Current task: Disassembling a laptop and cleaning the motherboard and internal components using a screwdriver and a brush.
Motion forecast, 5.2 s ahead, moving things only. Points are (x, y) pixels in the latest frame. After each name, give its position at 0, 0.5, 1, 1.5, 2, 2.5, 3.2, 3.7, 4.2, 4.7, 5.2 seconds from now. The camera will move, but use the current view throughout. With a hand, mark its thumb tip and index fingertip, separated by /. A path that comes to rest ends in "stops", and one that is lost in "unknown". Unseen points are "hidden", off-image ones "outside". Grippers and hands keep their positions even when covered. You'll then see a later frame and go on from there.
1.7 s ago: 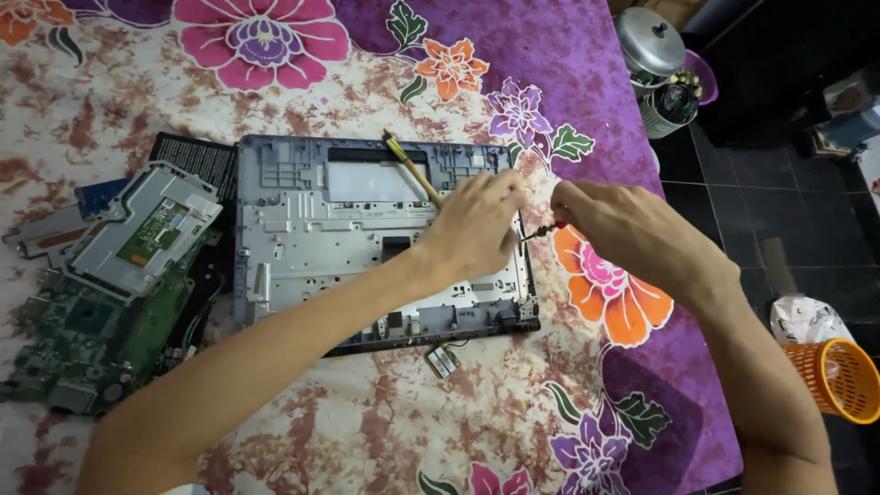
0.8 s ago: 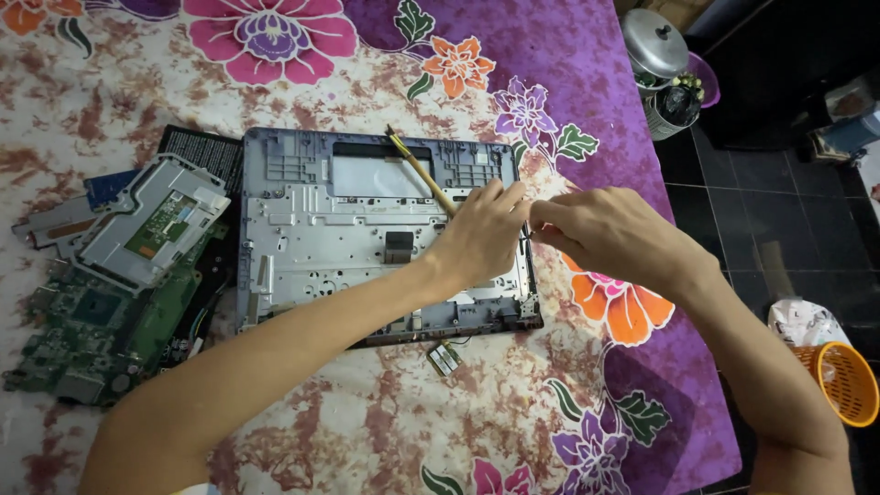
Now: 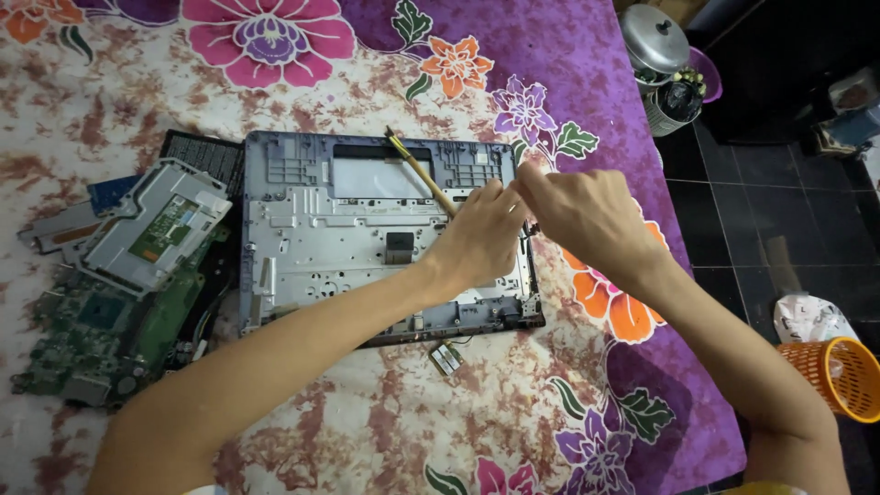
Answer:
red-handled screwdriver: (539, 227) (545, 226) (558, 228) (562, 223) (552, 222) (543, 225) (548, 221) (563, 221) (552, 228) (563, 216) (456, 147)
left hand: (509, 228)/(524, 221) (509, 229)/(527, 212) (509, 231)/(526, 214) (509, 233)/(527, 213) (511, 233)/(525, 216) (509, 230)/(524, 216) (507, 231)/(522, 216) (508, 230)/(517, 222) (486, 225)/(523, 213) (505, 229)/(529, 212) (452, 189)/(453, 193)
right hand: (528, 191)/(531, 183) (539, 221)/(547, 213) (538, 248)/(542, 225) (541, 230)/(548, 207) (545, 173)/(564, 176) (539, 225)/(546, 212) (547, 214)/(564, 206) (555, 235)/(575, 223) (556, 230)/(564, 229) (561, 220)/(569, 211) (508, 176)/(509, 119)

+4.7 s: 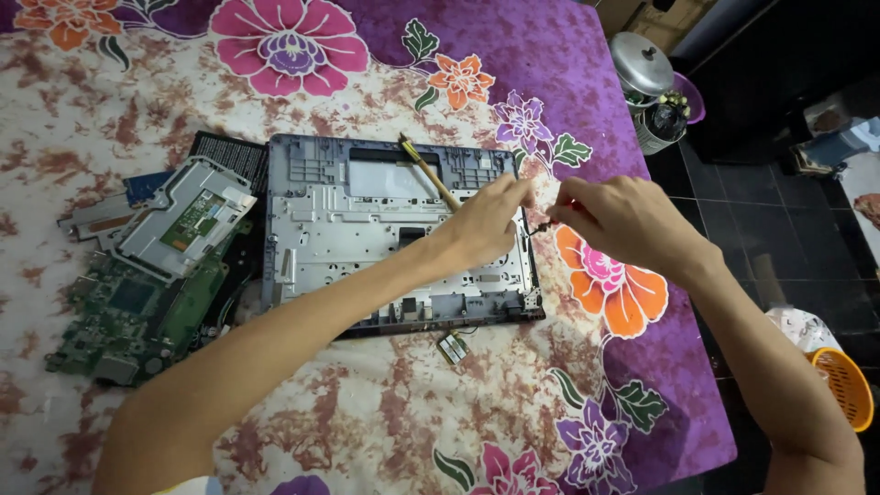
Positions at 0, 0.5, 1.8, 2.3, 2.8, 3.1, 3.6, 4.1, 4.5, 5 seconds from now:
red-handled screwdriver: (561, 217) (469, 147) (209, 213) stops
wooden-handled brush: (433, 177) (433, 177) (341, 223) (317, 197) (322, 217) (327, 228) (324, 245) (324, 230) (322, 245) (324, 203)
left hand: (508, 230)/(530, 214) (466, 183)/(465, 189) (292, 302)/(265, 251) (314, 317)/(271, 257) (314, 323)/(273, 266) (312, 318)/(268, 261) (312, 317)/(266, 261) (310, 311)/(271, 251) (316, 311)/(276, 249) (337, 332)/(314, 260)
right hand: (560, 220)/(567, 212) (515, 174)/(516, 124) (353, 230)/(348, 223) (321, 188)/(314, 183) (322, 200)/(320, 208) (327, 221)/(321, 221) (323, 238)/(322, 237) (318, 232)/(313, 226) (316, 233)/(318, 242) (326, 198)/(330, 196)

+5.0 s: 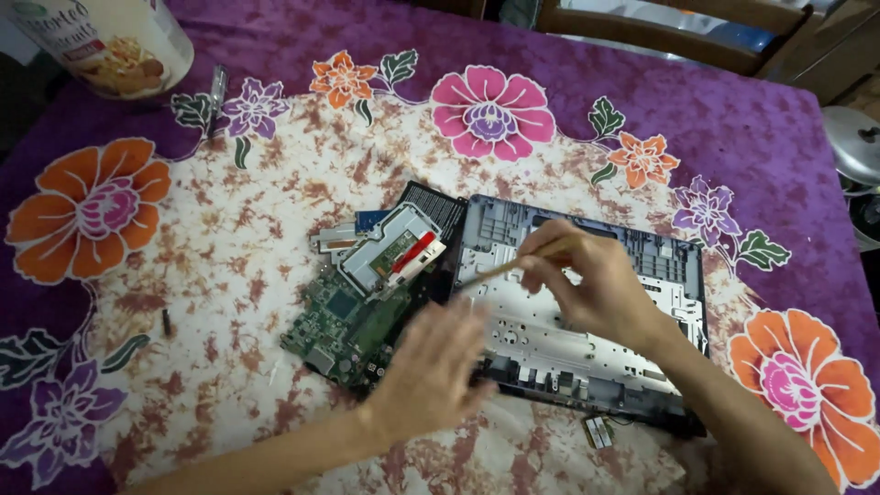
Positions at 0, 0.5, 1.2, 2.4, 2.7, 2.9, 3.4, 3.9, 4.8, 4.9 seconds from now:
wooden-handled brush: (512, 265) (502, 253) (506, 241) (517, 244) (519, 241) (524, 246) (545, 221) (549, 222) (518, 268) (514, 261)
left hand: (500, 387)/(493, 315) (543, 406)/(543, 345) (540, 406)/(540, 345) (541, 403)/(541, 344) (540, 403)/(541, 342) (541, 402)/(539, 341) (541, 404)/(541, 344) (541, 405)/(543, 341) (537, 396)/(545, 350) (533, 402)/(553, 369)
right hand: (522, 266)/(523, 264) (507, 253)/(504, 253) (510, 243)/(507, 253) (519, 247)/(514, 245) (517, 247)/(517, 246) (525, 245)/(526, 256) (538, 220)/(541, 232) (541, 224)/(539, 231) (512, 273)/(528, 293) (509, 263)/(510, 272)

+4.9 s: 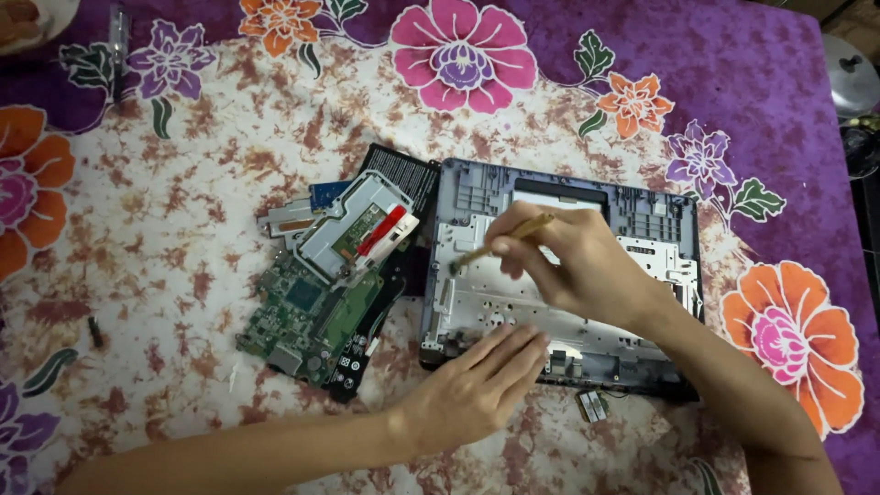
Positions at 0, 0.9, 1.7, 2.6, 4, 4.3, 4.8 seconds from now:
wooden-handled brush: (502, 242) (482, 293) (537, 300) (519, 350) (548, 335) (568, 343) (585, 335)
left hand: (526, 388)/(546, 353) (508, 384)/(545, 359) (512, 382)/(542, 371) (483, 395)/(476, 404) (489, 390)/(493, 395) (485, 385)/(494, 395) (480, 384)/(487, 397)
right hand: (496, 246)/(497, 255) (469, 299)/(467, 291) (541, 302)/(537, 309) (513, 354)/(506, 362) (541, 337)/(537, 352) (555, 353)/(550, 347) (578, 347)/(573, 324)

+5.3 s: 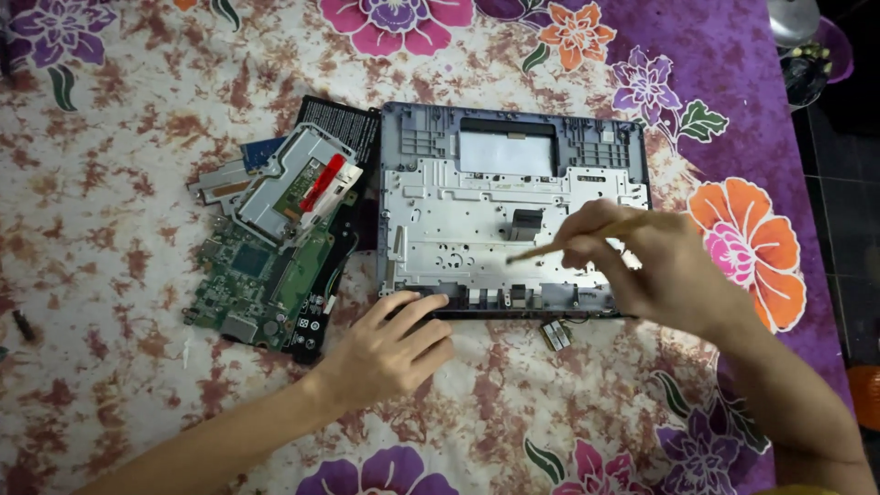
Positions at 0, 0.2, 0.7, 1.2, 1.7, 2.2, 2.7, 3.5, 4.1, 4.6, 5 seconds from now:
wooden-handled brush: (575, 241) (570, 269) (584, 279) (593, 253) (552, 257) (534, 257) (523, 247) (538, 233) (517, 233) (509, 197) (512, 223)
right hand: (573, 245)/(565, 250) (568, 278)/(555, 274) (575, 293)/(566, 281) (587, 268)/(583, 262) (544, 268)/(544, 261) (528, 263)/(528, 271) (506, 255)/(509, 252) (533, 244)/(524, 239) (504, 244)/(509, 242) (515, 202)/(508, 211) (499, 230)/(492, 241)

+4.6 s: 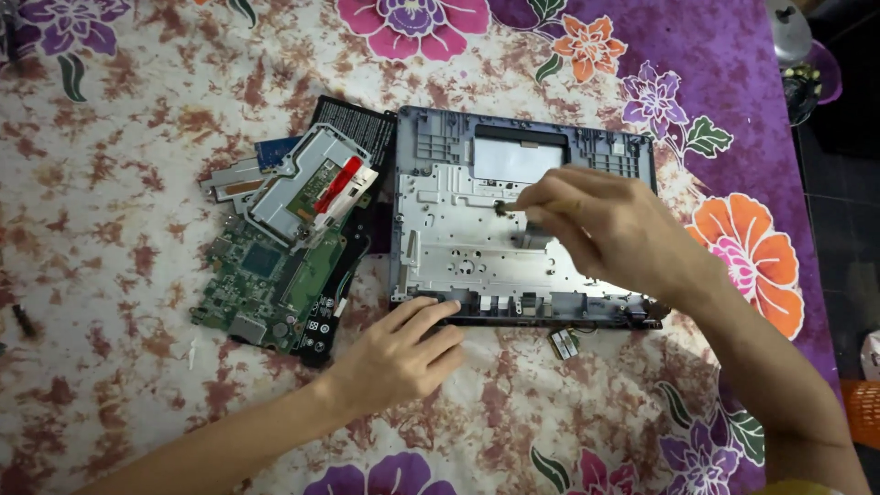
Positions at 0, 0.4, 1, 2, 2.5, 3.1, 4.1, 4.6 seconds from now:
wooden-handled brush: (528, 206) (531, 232) (472, 204) (516, 176) (503, 160) (508, 139) (510, 116) (512, 107)
right hand: (534, 211)/(527, 220) (518, 239)/(509, 249) (472, 211)/(454, 205) (510, 175)/(509, 187) (504, 159)/(492, 175) (506, 139)/(493, 158) (506, 113)/(500, 136) (505, 105)/(504, 122)

